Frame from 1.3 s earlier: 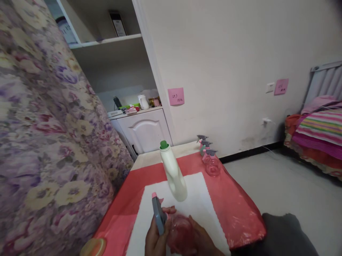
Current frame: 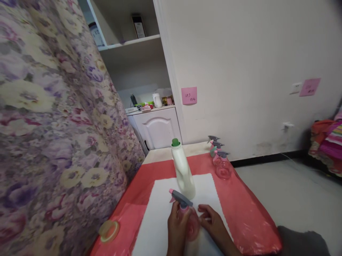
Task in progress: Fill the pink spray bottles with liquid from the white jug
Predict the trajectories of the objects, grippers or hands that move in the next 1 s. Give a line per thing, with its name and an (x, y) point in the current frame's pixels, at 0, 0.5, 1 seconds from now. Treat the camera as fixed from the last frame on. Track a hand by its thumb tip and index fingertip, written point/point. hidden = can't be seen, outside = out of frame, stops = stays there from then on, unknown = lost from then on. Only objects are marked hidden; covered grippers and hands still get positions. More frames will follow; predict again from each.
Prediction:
left hand: (190, 208)/(186, 202) (178, 222)/(178, 208) (169, 220)/(170, 216)

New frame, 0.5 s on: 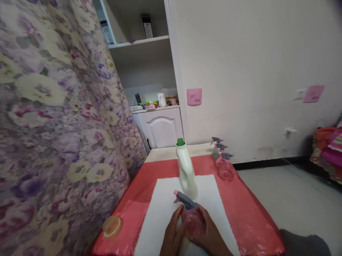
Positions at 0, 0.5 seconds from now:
left hand: (182, 220)/(181, 207) (172, 218)/(173, 214)

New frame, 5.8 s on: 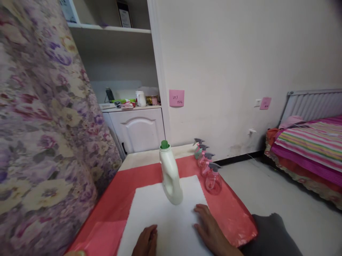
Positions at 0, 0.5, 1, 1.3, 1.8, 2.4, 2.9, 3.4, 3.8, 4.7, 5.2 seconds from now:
right hand: (199, 225)/(195, 211) (198, 229)/(194, 216) stops

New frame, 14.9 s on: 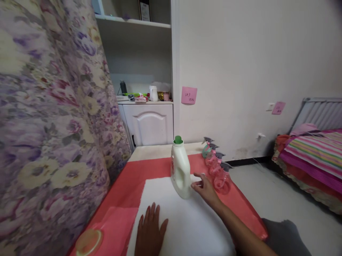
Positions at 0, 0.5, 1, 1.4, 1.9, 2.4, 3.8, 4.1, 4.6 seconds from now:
white jug with green spout: (181, 169) (180, 170) (179, 171) (180, 180) (176, 181) stops
right hand: (193, 185)/(193, 176) (183, 178)/(182, 174) (179, 180)/(180, 175) (177, 193)/(179, 187) (176, 194)/(177, 191) (176, 194)/(176, 191) (198, 211)/(201, 197) (201, 216)/(202, 201) (202, 229)/(204, 211)

